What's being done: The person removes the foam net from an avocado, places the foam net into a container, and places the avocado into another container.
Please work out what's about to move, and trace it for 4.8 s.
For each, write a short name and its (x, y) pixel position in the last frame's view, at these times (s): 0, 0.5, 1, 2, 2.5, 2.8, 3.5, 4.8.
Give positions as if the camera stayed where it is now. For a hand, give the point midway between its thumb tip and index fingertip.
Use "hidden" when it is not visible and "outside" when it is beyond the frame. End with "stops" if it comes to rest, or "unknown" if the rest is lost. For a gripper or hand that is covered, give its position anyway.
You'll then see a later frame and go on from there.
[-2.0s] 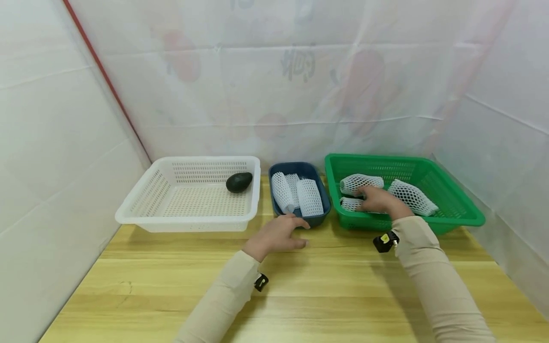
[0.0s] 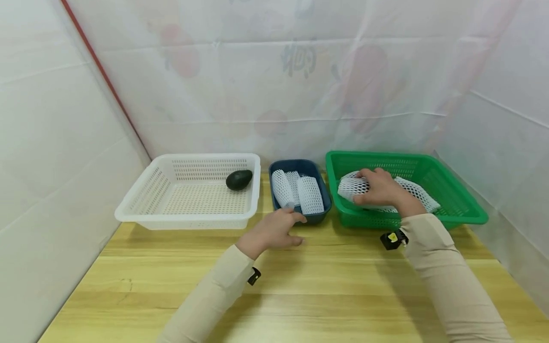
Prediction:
dark green avocado: (356, 188) (355, 190) (349, 193) (315, 216) (305, 226) (300, 230) (296, 236) (298, 236)
white foam net sleeve: (354, 189) (353, 191) (345, 194) (311, 217) (303, 227) (298, 231) (294, 237) (300, 236)
left hand: (309, 234) (297, 236) (290, 239) (273, 245) (264, 247) (259, 248) (247, 246) (272, 240)
right hand: (361, 188) (357, 190) (348, 193) (313, 217) (304, 229) (301, 233) (297, 234) (323, 239)

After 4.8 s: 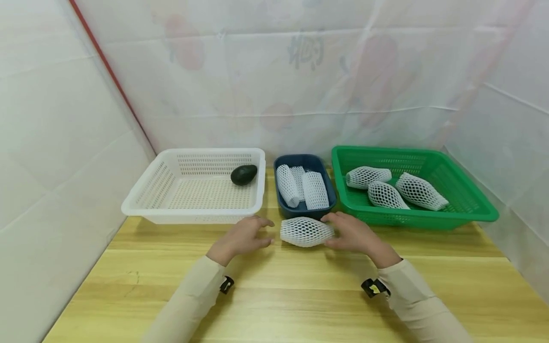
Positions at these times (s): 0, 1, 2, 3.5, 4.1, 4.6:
dark green avocado: (304, 232) (302, 233) (300, 234) (289, 234) stops
left hand: (277, 235) (288, 231) (288, 234) (282, 239) (284, 237) (291, 237)

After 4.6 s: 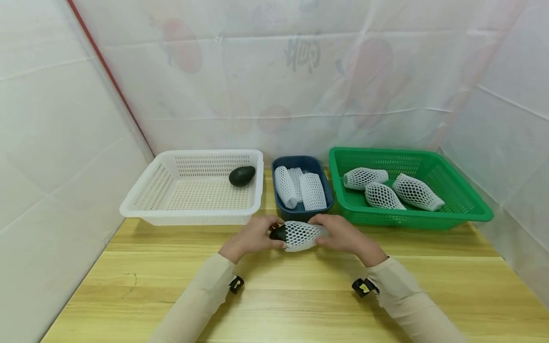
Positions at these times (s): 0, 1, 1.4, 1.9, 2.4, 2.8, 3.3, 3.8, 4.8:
dark green avocado: (287, 234) (286, 234) (283, 235) (281, 234) (285, 233) (284, 233) (276, 234) (270, 235) (254, 229)
white foam net sleeve: (303, 235) (303, 235) (309, 236) (307, 235) (303, 236) (301, 238) (312, 237) (316, 229) (312, 199)
left hand: (289, 238) (288, 238) (284, 239) (287, 235) (294, 236) (293, 237) (283, 238) (278, 238) (262, 231)
right hand: (317, 235) (318, 235) (323, 236) (322, 235) (311, 234) (309, 238) (320, 235) (324, 227) (319, 185)

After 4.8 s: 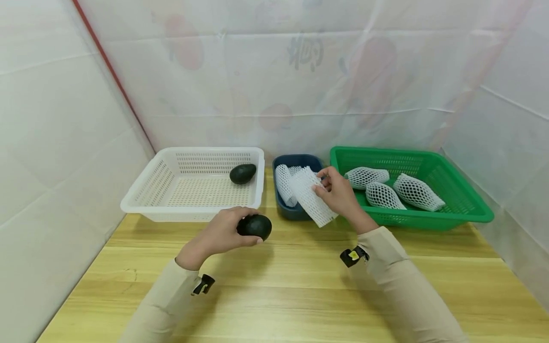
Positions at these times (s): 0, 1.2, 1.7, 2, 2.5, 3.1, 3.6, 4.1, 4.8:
dark green avocado: (255, 227) (240, 218) (234, 208) (229, 201) (223, 194) (215, 193) (218, 175) stops
white foam net sleeve: (313, 197) (309, 185) stops
left hand: (263, 229) (247, 218) (241, 209) (236, 203) (229, 192) (221, 194) (239, 196) (258, 201) (278, 208)
right hand: (320, 183) (315, 178) (302, 192) (295, 195) (281, 202) (273, 209) (277, 208) (291, 207) (312, 202)

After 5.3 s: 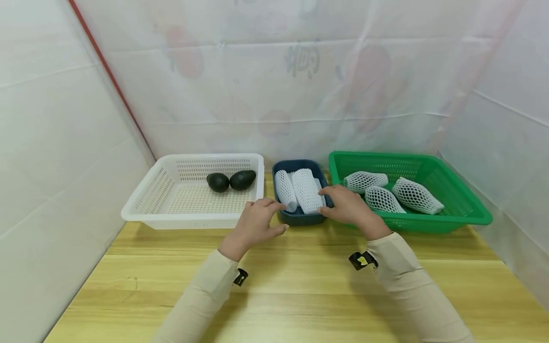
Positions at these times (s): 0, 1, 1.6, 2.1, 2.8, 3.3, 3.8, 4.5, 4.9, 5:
avocado wrapped in white foam net: (383, 200) (383, 200) (378, 197) (374, 195) (375, 195) (375, 196) (381, 186) (375, 183) (371, 185) (369, 186)
left hand: (291, 219) (309, 233) (318, 237) (326, 239) (334, 245) (337, 255) (339, 244) (328, 235) (314, 235) (311, 235)
right hand: (324, 203) (351, 194) (362, 194) (372, 193) (382, 193) (383, 196) (386, 184) (378, 182) (374, 184) (372, 185)

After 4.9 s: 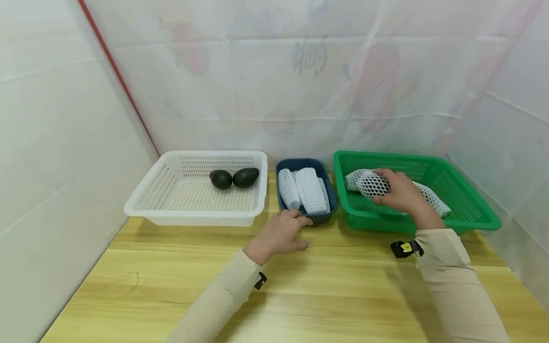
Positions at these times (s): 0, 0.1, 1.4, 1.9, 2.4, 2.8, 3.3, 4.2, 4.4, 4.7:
avocado wrapped in white foam net: (376, 187) (374, 188) (340, 204) (323, 216) (310, 226) (302, 232) (300, 238) (304, 239) stops
left hand: (316, 236) (313, 236) (284, 239) (277, 241) (267, 242) (259, 242) (257, 244) (266, 247) (272, 246) (279, 243)
right hand: (379, 185) (377, 186) (342, 204) (325, 216) (313, 228) (304, 235) (302, 239) (309, 237) (313, 239) (319, 240)

